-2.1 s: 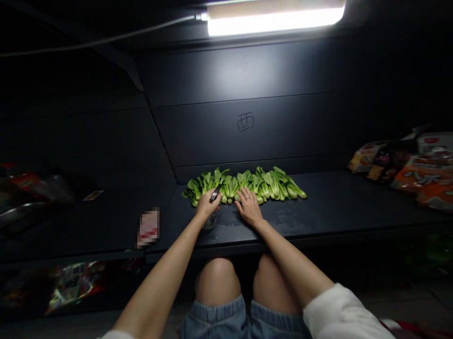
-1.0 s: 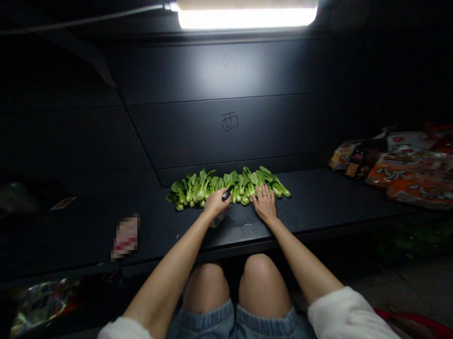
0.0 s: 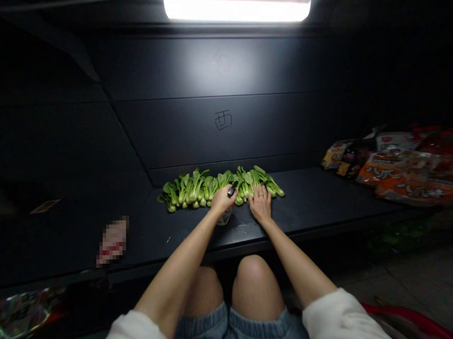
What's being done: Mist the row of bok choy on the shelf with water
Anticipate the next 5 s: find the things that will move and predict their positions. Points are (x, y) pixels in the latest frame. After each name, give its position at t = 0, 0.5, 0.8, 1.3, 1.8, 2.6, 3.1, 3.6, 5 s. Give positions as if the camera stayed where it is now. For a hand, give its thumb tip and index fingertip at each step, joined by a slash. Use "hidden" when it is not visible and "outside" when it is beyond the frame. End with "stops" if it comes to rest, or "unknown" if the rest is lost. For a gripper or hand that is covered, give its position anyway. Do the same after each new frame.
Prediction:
clear spray bottle with black nozzle: (226, 209) (230, 208) (233, 208) (236, 207) (241, 206) (239, 207) (230, 209) (226, 210) (208, 215)
left hand: (237, 191)/(235, 194) (241, 190)/(238, 193) (243, 190)/(241, 194) (246, 189)/(244, 192) (251, 186)/(249, 191) (248, 187)/(248, 191) (239, 188)/(237, 192) (235, 189)/(234, 193) (215, 190)/(216, 194)
right hand: (250, 195)/(253, 186) (252, 194)/(256, 186) (259, 193)/(263, 185) (261, 193)/(266, 187) (261, 193)/(267, 187) (261, 194)/(267, 187) (259, 194)/(265, 186) (259, 194)/(264, 187) (253, 197)/(256, 187)

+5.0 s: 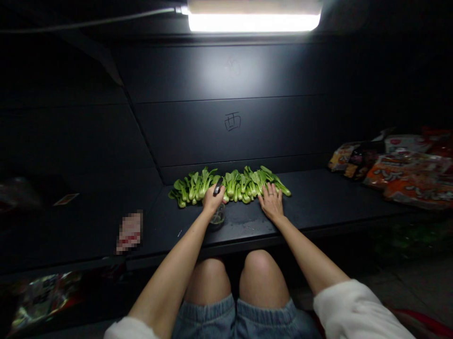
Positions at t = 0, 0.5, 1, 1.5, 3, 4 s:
clear spray bottle with black nozzle: (217, 211) (211, 213) (210, 213) (209, 214) (197, 217) (189, 217)
left hand: (224, 187)/(224, 191) (218, 190)/(218, 195) (216, 192)/(216, 197) (216, 191)/(216, 196) (200, 193)/(201, 195) (192, 193)/(193, 197)
right hand: (259, 195)/(262, 186) (240, 197)/(242, 187) stops

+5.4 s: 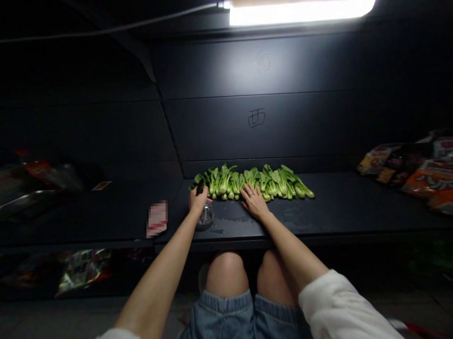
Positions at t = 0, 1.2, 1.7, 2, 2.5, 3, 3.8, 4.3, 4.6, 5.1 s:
clear spray bottle with black nozzle: (204, 211) (203, 209) (203, 210) (204, 209) (213, 209) (218, 209) (232, 208) stops
left hand: (207, 187)/(208, 191) (203, 187)/(205, 191) (205, 187)/(206, 192) (207, 188)/(208, 192) (219, 188)/(220, 191) (225, 187)/(225, 191) (240, 186)/(239, 191) stops
right hand: (243, 201)/(240, 189) (244, 201)/(241, 188) (244, 201)/(242, 188) (244, 201)/(242, 188) (244, 200)/(243, 188) (245, 197)/(248, 184) (256, 197)/(259, 185) stops

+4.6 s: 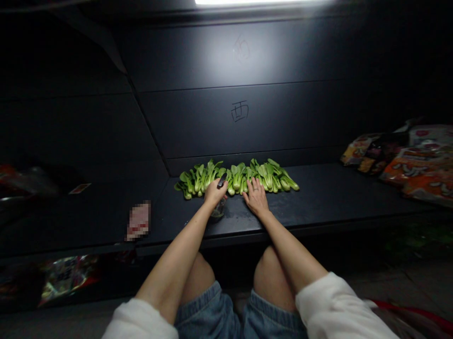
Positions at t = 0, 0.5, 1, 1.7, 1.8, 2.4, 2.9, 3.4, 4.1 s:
clear spray bottle with black nozzle: (218, 204) (219, 203) (222, 202) (225, 202) (226, 202) (231, 202) (235, 201) (239, 200) (244, 199)
left hand: (227, 182)/(227, 187) (228, 183)/(228, 186) (233, 183)/(233, 186) (236, 183)/(235, 188) (236, 184)/(235, 188) (242, 183)/(240, 188) (246, 182)/(244, 186) (251, 181)/(248, 187) (256, 182)/(254, 186)

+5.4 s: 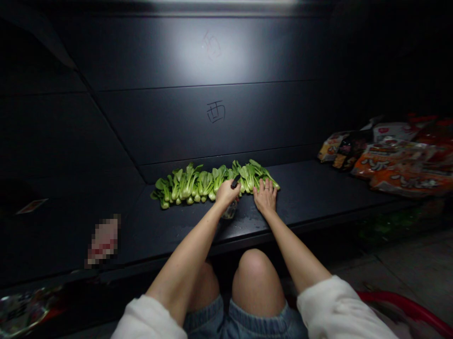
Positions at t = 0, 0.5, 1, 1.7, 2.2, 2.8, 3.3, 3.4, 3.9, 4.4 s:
clear spray bottle with black nozzle: (230, 203) (230, 204) (224, 204) (210, 209) (203, 212) (191, 214) (182, 219) (181, 220) (178, 218) (174, 219)
left hand: (240, 184)/(239, 190) (240, 183)/(239, 189) (231, 182)/(231, 188) (217, 186)/(216, 190) (207, 186)/(208, 190) (197, 189)/(198, 193) (189, 191)/(191, 197) (188, 192)/(189, 199) (182, 193)/(184, 197) (179, 192)/(181, 196)

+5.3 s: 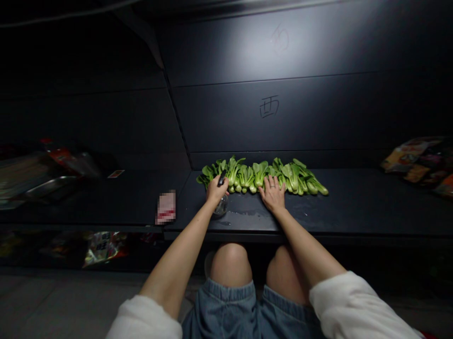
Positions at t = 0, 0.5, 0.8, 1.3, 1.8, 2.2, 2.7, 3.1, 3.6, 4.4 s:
clear spray bottle with black nozzle: (221, 201) (216, 201) (212, 200) (209, 200) (209, 200) (209, 200) (211, 201) (212, 202) (218, 201) (225, 200)
left hand: (227, 179)/(228, 182) (221, 180)/(221, 184) (215, 180)/(216, 183) (209, 180)/(211, 183) unknown

